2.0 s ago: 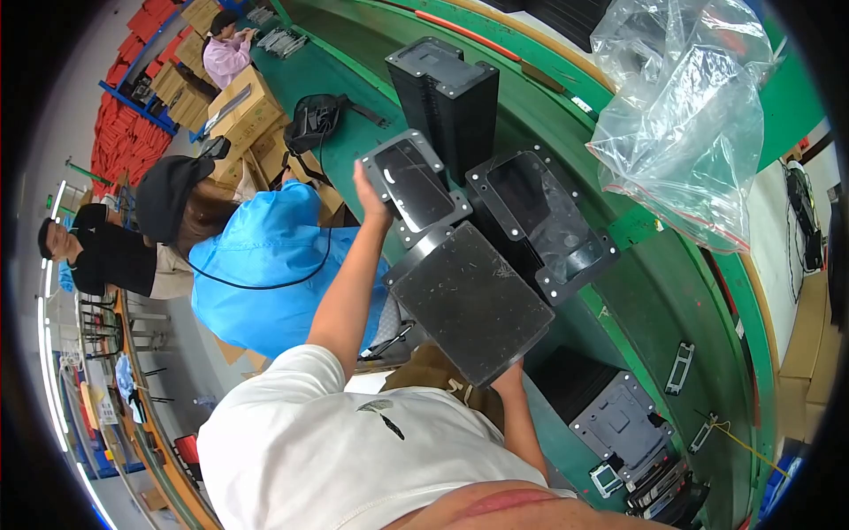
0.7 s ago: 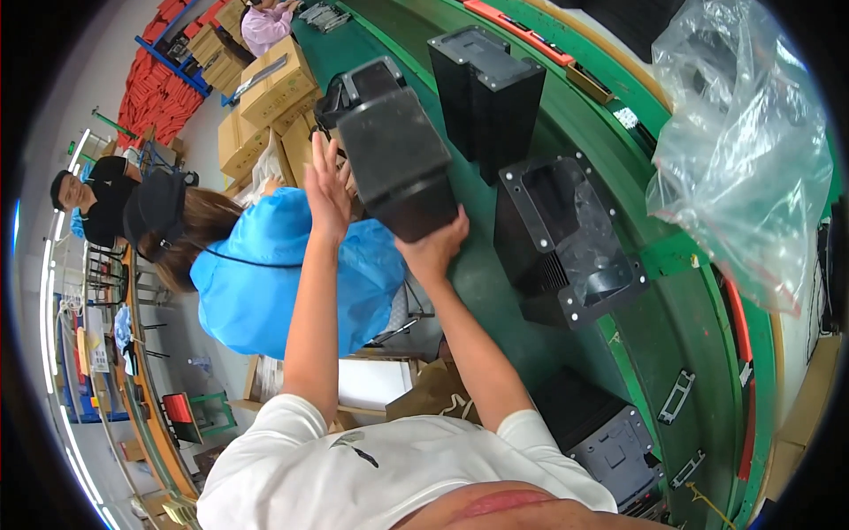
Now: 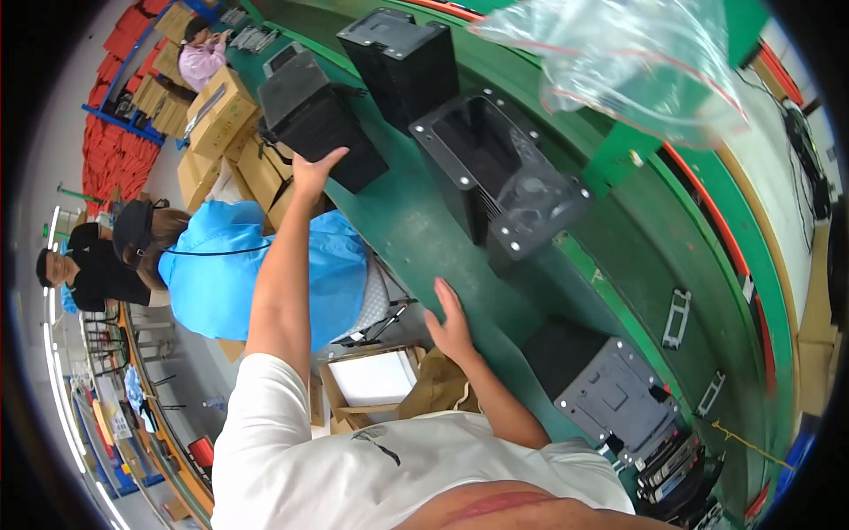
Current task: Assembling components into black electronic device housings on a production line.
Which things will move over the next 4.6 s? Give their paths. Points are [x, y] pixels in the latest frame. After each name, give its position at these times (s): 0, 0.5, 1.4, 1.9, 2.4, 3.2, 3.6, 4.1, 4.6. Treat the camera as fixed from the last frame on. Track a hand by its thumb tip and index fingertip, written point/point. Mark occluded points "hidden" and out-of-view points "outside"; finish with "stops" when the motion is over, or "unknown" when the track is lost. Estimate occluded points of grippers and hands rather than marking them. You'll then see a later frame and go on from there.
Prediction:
black tray stack with metal plate on top: [318, 122] [291, 80] stops
black tray stack with glossy top: [497, 179] [491, 177] [334, 159] stops
black tray stack with gray top: [600, 384] [600, 384] [600, 384] [593, 379] [434, 264] [425, 272] stops
black tray stack with gray top: [402, 64] [402, 64] [402, 64] [402, 64] [402, 64] [396, 76] [407, 118] [428, 144] [502, 251]
left hand: [342, 149]/[321, 134] [416, 156]/[441, 153] [322, 237]/[318, 220] [534, 354]/[545, 332] [383, 294]/[406, 269] [371, 388]/[349, 368] [372, 380]/[352, 360] [381, 394]/[363, 372] [467, 377]/[457, 338]
right hand: [428, 310]/[441, 276] [482, 252]/[551, 234] [411, 323]/[438, 273] [589, 390]/[605, 371] [451, 327]/[513, 281] [415, 148]/[456, 101] [438, 190]/[485, 132] [464, 226]/[514, 156] [532, 344]/[596, 294]

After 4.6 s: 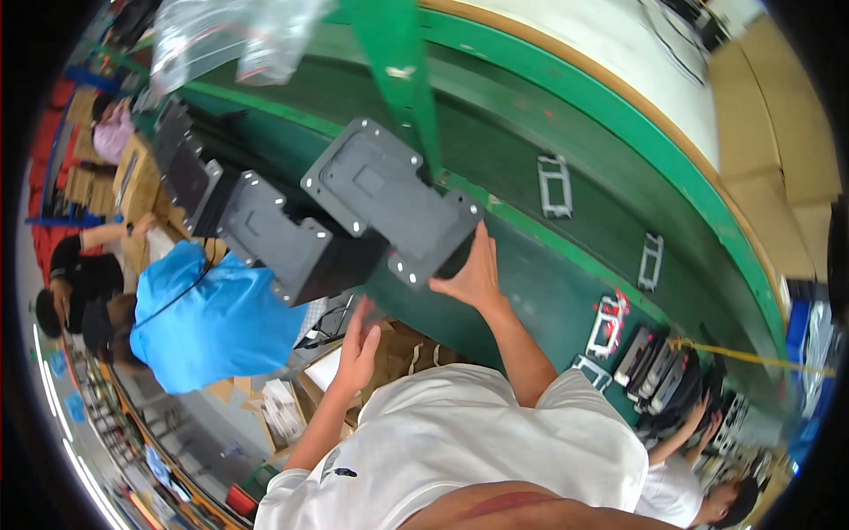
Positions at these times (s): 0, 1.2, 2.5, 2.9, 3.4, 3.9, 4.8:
black tray stack with gray top: [391, 205] [508, 330] [531, 345] [532, 335] stops
silver metal phone frame: [554, 185] [557, 196] [532, 318] [533, 299] [552, 350] stops
silver metal phone frame: [650, 261] [650, 261] [650, 261] [650, 261] [650, 261] [626, 234] [574, 304]
left hand: [378, 326]/[363, 294] [460, 366]/[452, 267] [482, 355]/[509, 321] [461, 341]/[488, 299] [401, 347]/[415, 344] [413, 369]/[418, 363] [504, 388]/[513, 386]
right hand: [431, 279]/[479, 212] [564, 185]/[570, 182] [555, 327]/[575, 283] [546, 305]/[584, 254] [624, 307]/[625, 303] [630, 218]/[632, 213] [653, 363]/[658, 365]

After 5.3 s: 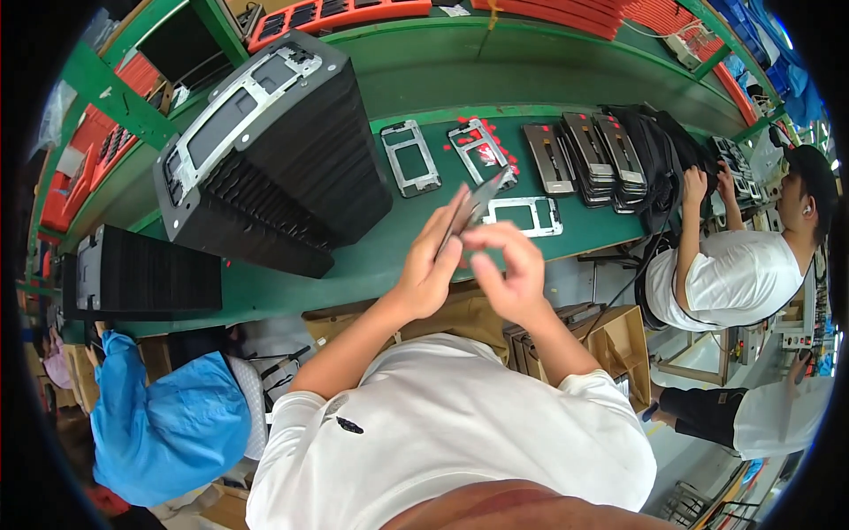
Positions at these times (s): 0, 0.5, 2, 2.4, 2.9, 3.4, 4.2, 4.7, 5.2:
phone screen panel: [472, 212] [394, 253] [260, 60] [252, 85] [250, 87] [254, 102] [245, 124] hidden hidden
black fixture tray: hidden hidden hidden hidden hidden [260, 115] [251, 130] [216, 251] [250, 256]
small tool on yellow cord: [492, 16] [492, 16] [492, 16] [492, 16] [492, 16] [496, 7] [261, 129] [520, 38] [520, 38]
left hand: [459, 240]/[452, 185] [410, 296]/[379, 233] [251, 106]/[216, 41] [246, 122]/[208, 50] [240, 129]/[209, 62] [190, 181]/[187, 133] [222, 204]/[202, 124] [198, 226]/[209, 221] [270, 278]/[221, 259]
right hand: [473, 250]/[469, 241] [400, 237]/[393, 232] [335, 13]/[311, 19] [320, 39]/[313, 31] [311, 49]/[314, 37] [423, 41]/[428, 7] [254, 165]/[272, 189] [499, 64]/[506, 60] [427, 136]/[420, 132]

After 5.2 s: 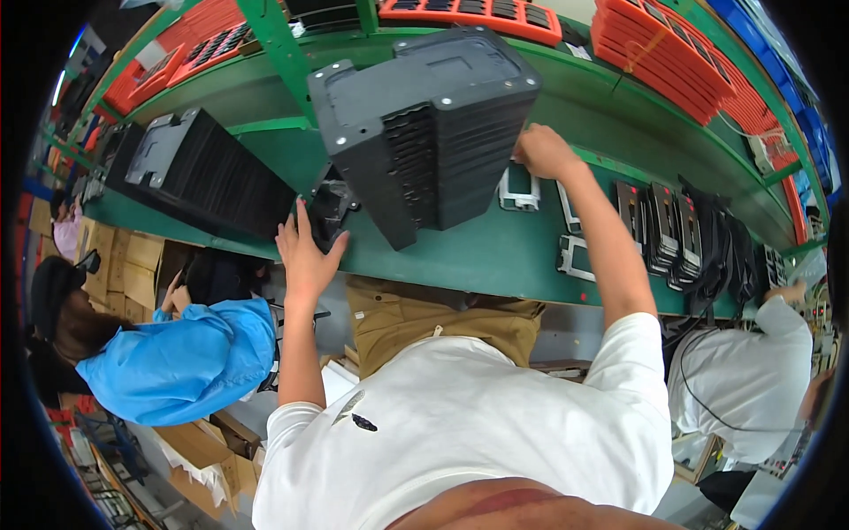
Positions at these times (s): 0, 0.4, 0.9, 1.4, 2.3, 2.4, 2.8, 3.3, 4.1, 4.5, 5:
silver metal phone frame: [520, 182] [484, 188] [398, 87] [411, 81] [411, 81] [411, 81] [411, 81] [411, 81] [411, 81] hidden hidden
phone screen panel: hidden hidden hidden hidden [505, 237] [513, 242] [498, 268] [457, 258] [437, 44] [437, 61] [434, 63]
left hand: [339, 237]/[297, 200] [352, 185]/[262, 71] [389, 159]/[309, 40] [263, 220]/[271, 158] [518, 283]/[517, 216] [524, 295]/[522, 216] [494, 304]/[488, 234] [427, 260]/[474, 248] [433, 68]/[396, 13] [439, 88]/[409, 3] [433, 91]/[402, 9]
right hand: [528, 159]/[523, 153] [494, 109]/[499, 93] [445, 47]/[483, 50] [580, 141]/[585, 158] [526, 275]/[523, 257] [531, 260]/[531, 235] [525, 265]/[520, 258] [554, 211]/[553, 201] [533, 29]/[504, 23] [513, 44]/[492, 35] [497, 54]/[485, 36]

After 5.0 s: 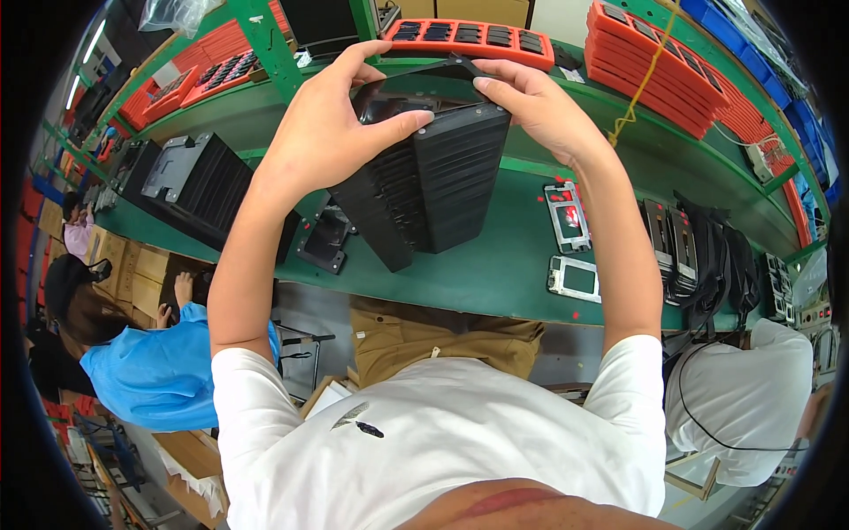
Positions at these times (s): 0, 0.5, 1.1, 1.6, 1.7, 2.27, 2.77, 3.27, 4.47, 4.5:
silver metal phone frame: [566, 216] [566, 216] [566, 216] [566, 216] [566, 216] [566, 216] [566, 216] [572, 206] [384, 120] [385, 120]
phone screen panel: [418, 93] [407, 98] [402, 115] [387, 116] [394, 111] hidden hidden hidden hidden hidden
black fixture tray: hidden [417, 111] [417, 111] [398, 119] [401, 116] [307, 171] [322, 242] stops
small tool on yellow cord: [620, 129] [620, 129] [580, 94] [512, 144] [446, 148] [605, 89] [592, 79] stops
left hand: [416, 119]/[388, 44] [389, 125]/[369, 51] [361, 127]/[373, 97] [378, 177]/[371, 106] [372, 175]/[365, 103] [313, 173]/[299, 162] [339, 260]/[308, 227] [370, 191]/[301, 98] [381, 189]/[296, 80] [380, 189]/[297, 80]
right hand: [476, 81]/[468, 64] [476, 81]/[467, 64] [581, 88]/[580, 95] [534, 128]/[494, 141] [466, 156]/[444, 159] [621, 78]/[602, 84] [616, 158]/[614, 158] [582, 198]/[581, 191] [427, 99]/[457, 91] [429, 102]/[460, 92]

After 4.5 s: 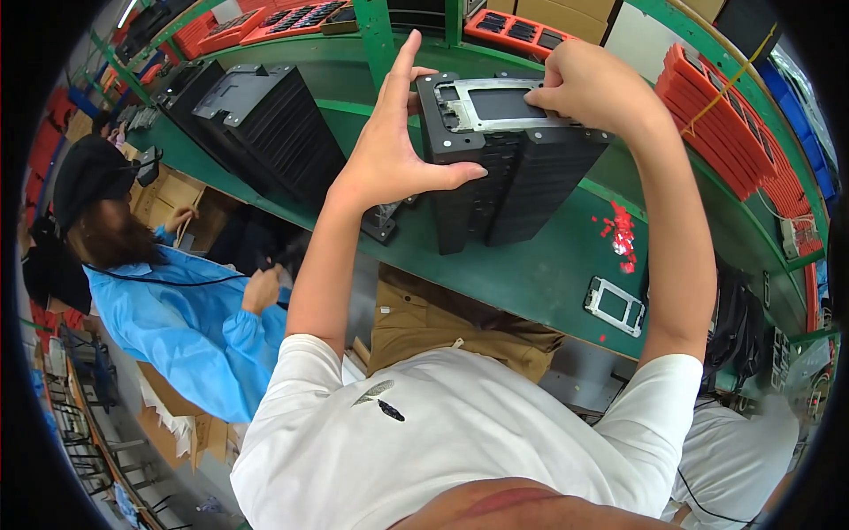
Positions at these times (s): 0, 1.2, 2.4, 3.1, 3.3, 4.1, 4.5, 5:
silver metal phone frame: [497, 105] [516, 108] [516, 108] [516, 108] [516, 108] [516, 108] [516, 108] hidden
phone screen panel: hidden [684, 270] [544, 298] [513, 272] [486, 269] [533, 48] [548, 88] [526, 92]
left hand: [475, 171]/[417, 37] [484, 314]/[504, 291] [537, 338]/[553, 268] [499, 296]/[515, 262] [457, 262]/[506, 260] [514, 83]/[473, 15] [546, 112]/[523, 44] [529, 119]/[512, 43]
right hand: [535, 101]/[565, 101] [651, 274]/[661, 278] [559, 290]/[557, 267] [622, 230]/[630, 231] [628, 232]/[636, 229] [655, 138]/[633, 123] [622, 98]/[603, 79] [582, 102]/[571, 83]

